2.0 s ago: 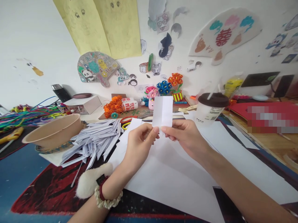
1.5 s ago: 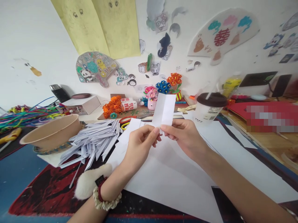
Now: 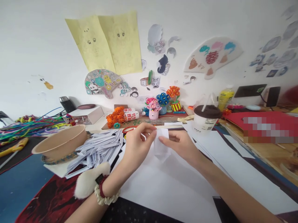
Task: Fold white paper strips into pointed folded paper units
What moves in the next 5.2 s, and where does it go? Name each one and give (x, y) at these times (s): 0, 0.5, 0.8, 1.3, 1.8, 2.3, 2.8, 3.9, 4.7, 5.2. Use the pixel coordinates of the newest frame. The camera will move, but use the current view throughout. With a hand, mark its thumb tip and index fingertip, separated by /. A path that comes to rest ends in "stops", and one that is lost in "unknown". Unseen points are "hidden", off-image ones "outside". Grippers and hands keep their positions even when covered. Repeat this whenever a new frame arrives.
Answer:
folded white paper strip: (162, 144) (158, 149) (158, 149) (160, 150) (163, 149) (163, 152) (160, 151) (160, 152) (163, 157) (163, 157)
left hand: (156, 132)/(156, 131) (152, 138)/(153, 140) (151, 137)/(150, 140) (151, 145)/(158, 140) (154, 144)/(161, 137) (156, 139)/(157, 140) (157, 138)/(159, 141) (156, 139)/(157, 144) (156, 139)/(155, 143) (156, 139)/(155, 145)
right hand: (159, 138)/(159, 141) (158, 140)/(176, 149) (159, 142)/(179, 151) (159, 139)/(176, 150) (160, 139)/(175, 150) (159, 141)/(173, 152) (156, 146)/(175, 152) (156, 144)/(174, 151) (155, 147)/(167, 155) (155, 148)/(169, 155)

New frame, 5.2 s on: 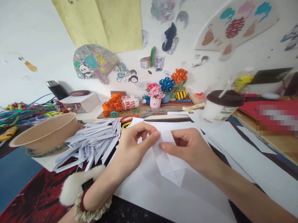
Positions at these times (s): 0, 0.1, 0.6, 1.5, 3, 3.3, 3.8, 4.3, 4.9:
folded white paper strip: (169, 156) (169, 156) (171, 155) (169, 145) (169, 125) (172, 127) (169, 125) (164, 116) (164, 116)
left hand: (161, 132)/(159, 139) (161, 132)/(159, 139) (159, 131)/(156, 143) (160, 133)/(157, 136) (165, 136)/(161, 145) (168, 139)/(166, 151) (161, 133)/(159, 145) (160, 130)/(162, 138) (157, 137)/(161, 124)
right hand: (158, 144)/(176, 153) (158, 144)/(181, 151) (160, 142)/(173, 150) (162, 139)/(164, 141) (163, 137)/(162, 145) (164, 142)/(167, 150) (168, 135)/(174, 146) (166, 127)/(164, 133) (172, 123)/(173, 133)

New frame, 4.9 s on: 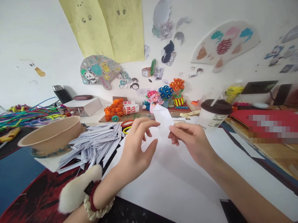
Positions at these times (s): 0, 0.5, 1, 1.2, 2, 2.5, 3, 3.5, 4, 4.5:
folded white paper strip: (163, 121) (158, 122) (165, 121) (167, 123) (166, 126) (166, 127) (167, 128) (169, 127) (170, 125) (171, 125)
left hand: (157, 139)/(160, 128) (152, 137)/(160, 140) (160, 135)/(157, 132) (161, 134)/(159, 139) (164, 137)/(160, 144) (160, 135)/(158, 145) (158, 134)/(158, 145) (162, 136)/(160, 148) (165, 139)/(164, 150) (165, 139)/(165, 150)
right hand: (169, 127)/(170, 137) (167, 130)/(170, 143) (163, 136)/(160, 136) (162, 139)/(163, 141) (162, 140)/(162, 142) (161, 140)/(161, 144) (162, 141)/(165, 145) (165, 140)/(167, 144) (165, 138)/(168, 144) (166, 137)/(169, 141)

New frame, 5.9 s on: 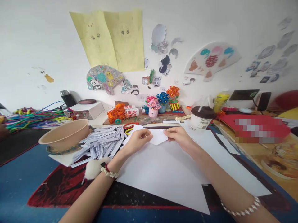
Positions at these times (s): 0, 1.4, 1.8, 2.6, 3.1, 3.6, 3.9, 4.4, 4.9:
folded white paper strip: (158, 136) (162, 150) stops
left hand: (153, 136)/(151, 140) (154, 147)/(157, 146) (154, 146)/(158, 147) (156, 148)/(158, 151) (157, 148)/(159, 151) (156, 150)/(159, 153) (151, 150)/(158, 152) (151, 152)/(159, 152) (154, 153)/(158, 154)
right hand: (162, 132)/(165, 137) (168, 146)/(165, 147) (169, 145)/(163, 146) (169, 145)/(165, 149) (168, 147)/(168, 154) (171, 147)/(169, 155) (175, 147)/(166, 153) (176, 144)/(168, 147) (169, 150)/(159, 152)

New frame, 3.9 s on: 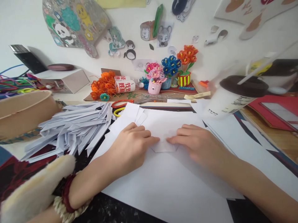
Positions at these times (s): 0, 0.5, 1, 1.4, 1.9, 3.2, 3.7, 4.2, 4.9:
folded white paper strip: (164, 146) (166, 144) (165, 146) (165, 145) (165, 144) (164, 143) (163, 142) (165, 151) (164, 133)
left hand: (148, 142)/(158, 143) (147, 145)/(159, 144) (152, 145)/(157, 146) (148, 146)/(158, 146) (145, 147)/(156, 145) (153, 139)/(157, 137) (155, 137)/(152, 139) (164, 150)/(158, 154) (158, 125)/(151, 133)
right hand: (185, 139)/(170, 145) (186, 134)/(173, 137) (177, 144)/(160, 145) (186, 146)/(159, 127) (192, 144)/(165, 125) (190, 137)/(168, 123) (171, 136)/(168, 134) (171, 142)/(174, 147) (170, 146)/(177, 152)

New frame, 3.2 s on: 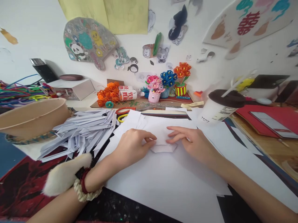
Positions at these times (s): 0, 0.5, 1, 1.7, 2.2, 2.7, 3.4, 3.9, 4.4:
folded white paper strip: (163, 146) (162, 145) (163, 152) (162, 136) (162, 144) (162, 148) stops
left hand: (153, 142)/(156, 141) (155, 140)/(152, 142) (162, 150)/(158, 155) (157, 129)/(151, 136) (153, 145)/(149, 147) (156, 149)/(153, 148) (156, 148)/(157, 146) (156, 146)/(158, 146) (155, 144)/(162, 144)
right hand: (186, 141)/(167, 128) (169, 139)/(166, 138) (169, 144)/(171, 149) (168, 147)/(174, 153) (172, 149)/(188, 148) (169, 149)/(170, 148) (164, 150)/(164, 144) (171, 145)/(167, 146) (175, 143)/(165, 146)

